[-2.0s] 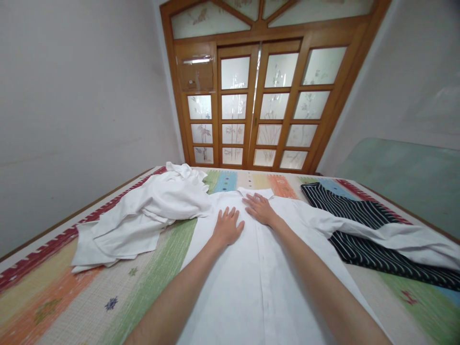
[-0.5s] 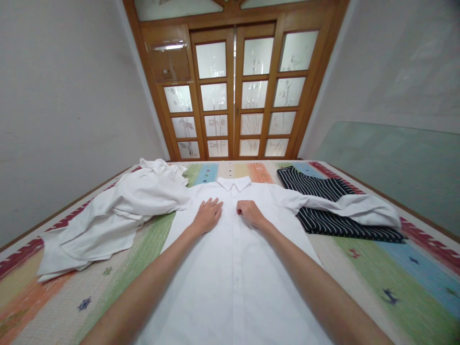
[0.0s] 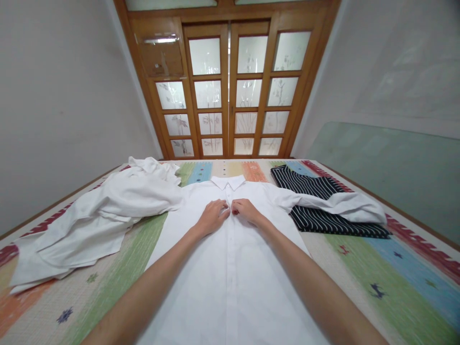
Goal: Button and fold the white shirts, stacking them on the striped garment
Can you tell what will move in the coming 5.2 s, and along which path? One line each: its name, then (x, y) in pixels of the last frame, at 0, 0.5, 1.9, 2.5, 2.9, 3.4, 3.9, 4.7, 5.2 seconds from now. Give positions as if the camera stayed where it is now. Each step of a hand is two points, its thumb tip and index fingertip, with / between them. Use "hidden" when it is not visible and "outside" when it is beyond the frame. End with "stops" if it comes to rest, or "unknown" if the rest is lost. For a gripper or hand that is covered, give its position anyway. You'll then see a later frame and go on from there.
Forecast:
right hand: (234, 207)/(234, 214) (234, 209)/(237, 214) (235, 214)/(231, 214) (233, 215)/(230, 214) stops

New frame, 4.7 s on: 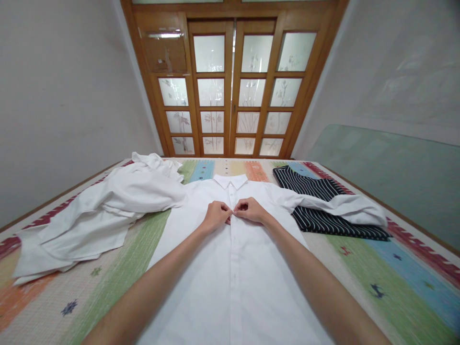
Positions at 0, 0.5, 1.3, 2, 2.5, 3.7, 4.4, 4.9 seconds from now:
white button-up shirt: (234, 241) (234, 241) (234, 242) (235, 252) stops
left hand: (230, 214)/(232, 216) (230, 214)/(230, 215) (227, 210)/(231, 209) (226, 230)/(229, 215) (228, 264)/(235, 246) (231, 241)/(236, 241) (233, 240)/(231, 237) (230, 241)/(229, 237)
right hand: (234, 214)/(234, 214) (233, 214)/(234, 213) (234, 210)/(232, 209) (241, 244)/(233, 222) (234, 242)/(238, 243) (242, 240)/(238, 241) (241, 239)/(237, 242) (238, 243)/(235, 244)

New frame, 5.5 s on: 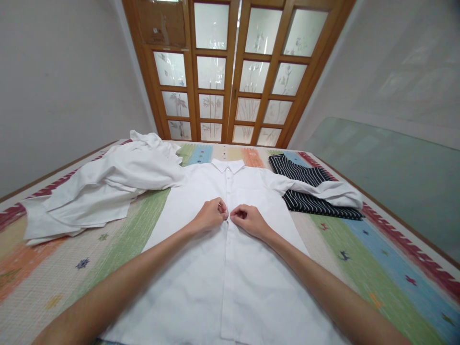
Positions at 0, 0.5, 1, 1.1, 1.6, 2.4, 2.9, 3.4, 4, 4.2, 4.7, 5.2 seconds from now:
left hand: (225, 216)/(225, 213) (229, 214)/(228, 215) (230, 217)/(228, 214) (230, 216)/(227, 214) (235, 216)/(230, 215) (231, 216)/(231, 217) (227, 214)/(228, 217) (225, 215)/(226, 216) (225, 214)/(226, 215) (227, 215)/(226, 214) (223, 219)/(229, 209) (218, 276)/(231, 255)
right hand: (233, 218)/(230, 219) (232, 217)/(230, 217) (233, 216)/(231, 217) (233, 216)/(231, 216) (232, 216)/(231, 217) (232, 216)/(231, 216) (232, 217)/(230, 217) (232, 215)/(231, 216) (232, 214)/(232, 216) (234, 212)/(233, 213) (230, 229)/(225, 212) (253, 326)/(237, 318)

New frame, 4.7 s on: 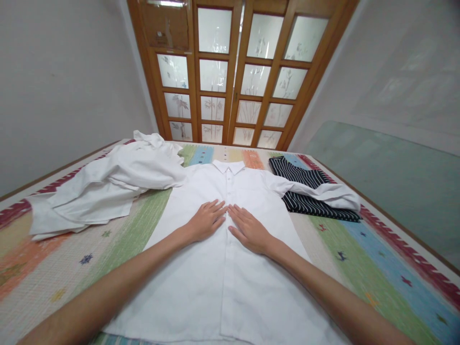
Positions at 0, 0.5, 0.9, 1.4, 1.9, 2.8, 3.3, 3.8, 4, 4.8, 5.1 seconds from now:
left hand: (224, 218)/(229, 208) (219, 272)/(231, 252) (224, 251)/(232, 255) (226, 246)/(231, 247) (234, 249)/(228, 245) (228, 243)/(226, 243) (225, 247)/(228, 248) (229, 246)/(228, 247) (232, 245)/(225, 244) (231, 247)/(229, 253) (230, 248)/(230, 252)
right hand: (231, 227)/(226, 211) (252, 319)/(237, 311) (226, 251)/(234, 253) (239, 251)/(235, 249) (236, 248)/(233, 250) (232, 250)/(231, 249) (235, 249)/(231, 250) (234, 249)/(232, 248) (234, 249)/(232, 248) (234, 250)/(232, 250) (233, 246)/(234, 252)

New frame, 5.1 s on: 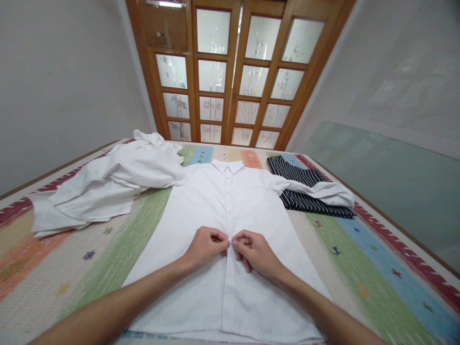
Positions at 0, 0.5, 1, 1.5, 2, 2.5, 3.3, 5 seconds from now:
left hand: (229, 244)/(230, 249) (232, 242)/(228, 245) (227, 243)/(227, 248) (223, 240)/(223, 246) (224, 234)/(228, 220) (207, 238)/(212, 213) (194, 213)/(193, 199) (183, 192)/(183, 188)
right hand: (233, 242)/(233, 248) (231, 240)/(233, 247) (231, 241)/(233, 247) (235, 236)/(234, 241) (238, 250)/(242, 255) (246, 291)/(232, 245) (215, 264)/(211, 231) (202, 281)/(184, 266)

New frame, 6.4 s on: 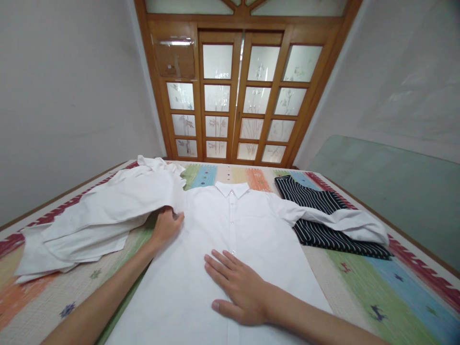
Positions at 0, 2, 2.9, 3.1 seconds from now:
left hand: (181, 214)/(176, 213) (187, 221)/(189, 209) stops
right hand: (216, 311)/(204, 266) (221, 191)/(217, 194) (248, 185)/(244, 185) (274, 188)/(273, 186)

